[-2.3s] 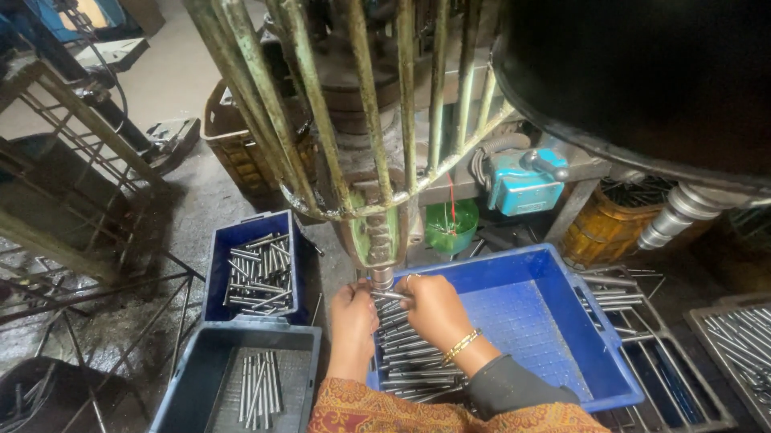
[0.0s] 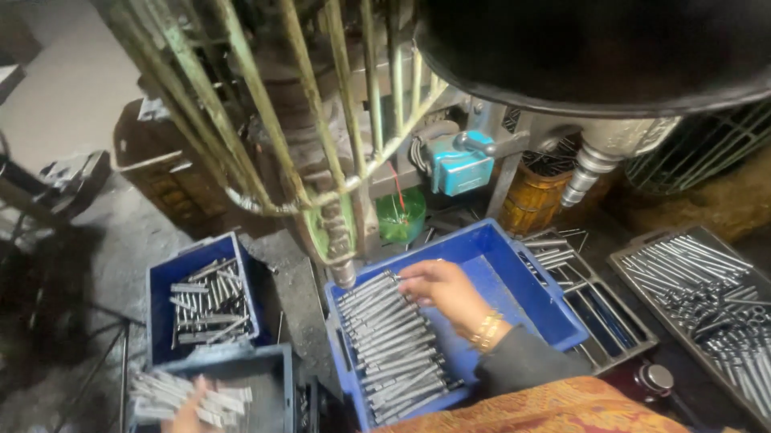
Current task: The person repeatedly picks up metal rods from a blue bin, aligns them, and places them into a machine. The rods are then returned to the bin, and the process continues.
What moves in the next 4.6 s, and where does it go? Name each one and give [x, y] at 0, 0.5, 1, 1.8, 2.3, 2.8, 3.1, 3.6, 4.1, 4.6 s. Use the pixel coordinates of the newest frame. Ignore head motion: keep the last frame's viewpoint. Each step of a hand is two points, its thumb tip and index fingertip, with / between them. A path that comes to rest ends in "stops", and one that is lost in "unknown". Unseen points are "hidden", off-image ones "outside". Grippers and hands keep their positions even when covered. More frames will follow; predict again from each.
bunch of steel rods: hidden [321, 330] [309, 338] [312, 334] [307, 332] [303, 329] [311, 343] [319, 341] [313, 342] [320, 338]
right hand: [407, 284]/[399, 276] [335, 318]/[335, 316] [345, 319]/[354, 330] [361, 322]/[364, 334] [348, 313]/[347, 313] [357, 313]/[343, 307] [372, 334]/[368, 334] [350, 313]/[352, 312] [350, 317]/[351, 311] [357, 314]/[357, 310]

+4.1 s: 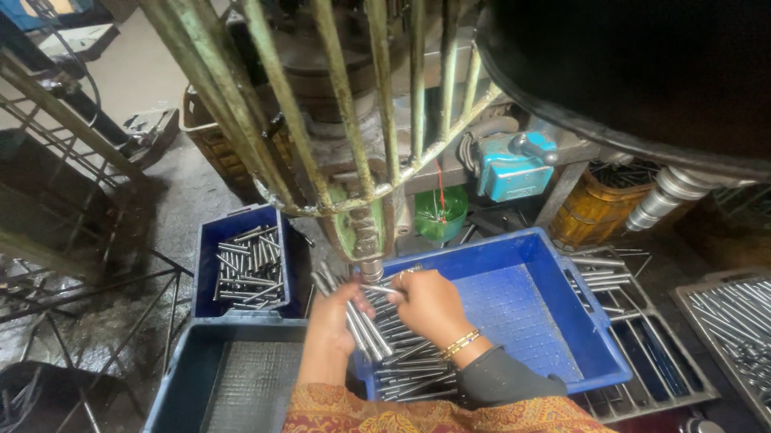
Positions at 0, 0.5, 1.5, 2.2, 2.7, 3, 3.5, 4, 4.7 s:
left hand: [363, 279]/[358, 288] [369, 285]/[362, 288] [354, 286]/[353, 290] [363, 282]/[360, 290] [362, 304]/[354, 296] [358, 296]/[352, 283] [349, 280]/[349, 280] [360, 293]/[349, 288] [359, 281]/[352, 288]
right hand: [393, 297]/[394, 291] [401, 295]/[401, 291] [392, 293]/[388, 283] [390, 297]/[389, 291] [402, 310]/[393, 314] [388, 296]/[383, 293] [386, 294]/[382, 283] [391, 294]/[382, 280] [389, 293]/[390, 295]

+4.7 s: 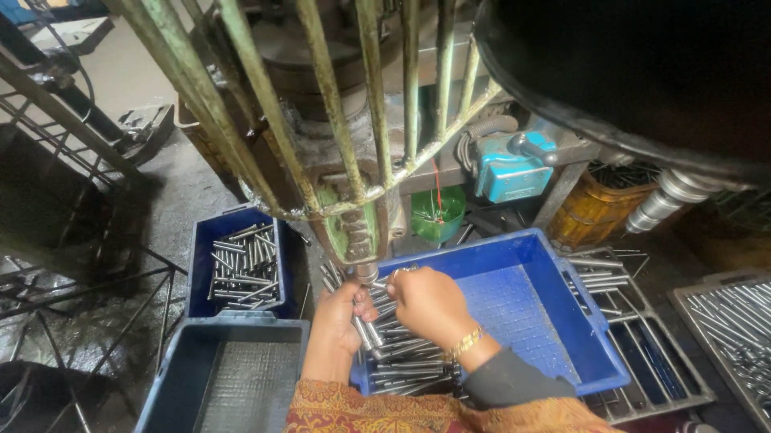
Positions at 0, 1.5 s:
right hand: [396, 296]/[397, 298] [396, 296]/[382, 292]

